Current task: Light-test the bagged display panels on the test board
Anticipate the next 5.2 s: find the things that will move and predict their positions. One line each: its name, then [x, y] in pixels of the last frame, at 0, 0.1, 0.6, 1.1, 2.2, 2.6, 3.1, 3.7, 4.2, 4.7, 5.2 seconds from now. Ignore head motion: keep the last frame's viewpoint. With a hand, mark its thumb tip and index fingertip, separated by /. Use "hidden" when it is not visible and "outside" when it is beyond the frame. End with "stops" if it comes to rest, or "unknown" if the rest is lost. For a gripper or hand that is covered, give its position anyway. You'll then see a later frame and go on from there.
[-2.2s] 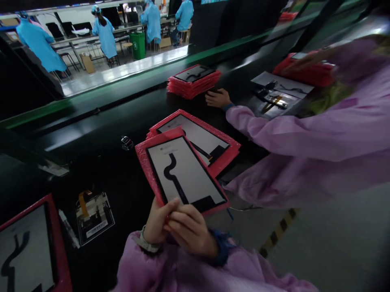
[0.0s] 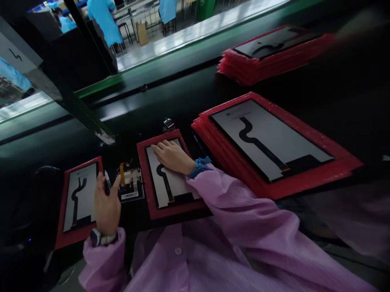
orange flex cable of test board: [122, 174] [122, 174] [121, 153] [129, 157] [139, 161] [139, 163] [145, 170] [147, 171] stops
left hand: [113, 191]/[121, 177] [113, 180]/[123, 166] [128, 155]/[128, 152] [134, 160]/[139, 159] [141, 162]/[144, 166] [140, 163]/[143, 168] [146, 173]/[147, 178] [146, 175]/[147, 180] [147, 174]/[148, 179] [148, 174]/[148, 179] [150, 174]/[149, 178]
right hand: [157, 154]/[153, 150] [160, 156]/[155, 148] [159, 162]/[158, 156] [162, 177]/[156, 161] [159, 168]/[157, 150] [157, 163]/[152, 169] [153, 174]/[155, 178] stops

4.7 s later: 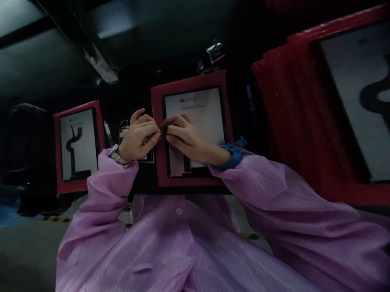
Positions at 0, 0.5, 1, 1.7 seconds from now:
orange flex cable of test board: [160, 131] [161, 130] [158, 128] [147, 129]
left hand: [159, 133]/[158, 139] [162, 134]/[159, 138] [162, 130]/[158, 127] [145, 155]/[149, 144]
right hand: [166, 136]/[165, 141] [166, 137]/[165, 141] [164, 137]/[165, 140] [176, 121]/[170, 124]

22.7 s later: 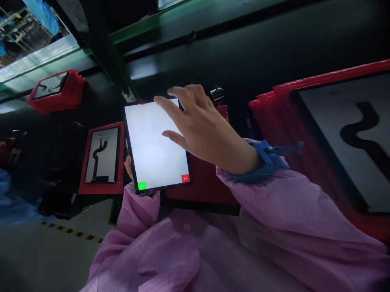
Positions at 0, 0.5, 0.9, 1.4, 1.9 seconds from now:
display panel with black ribbon cable: hidden [165, 149] [190, 154] stops
right hand: [168, 128]/[153, 105] [164, 108]/[165, 83] unknown

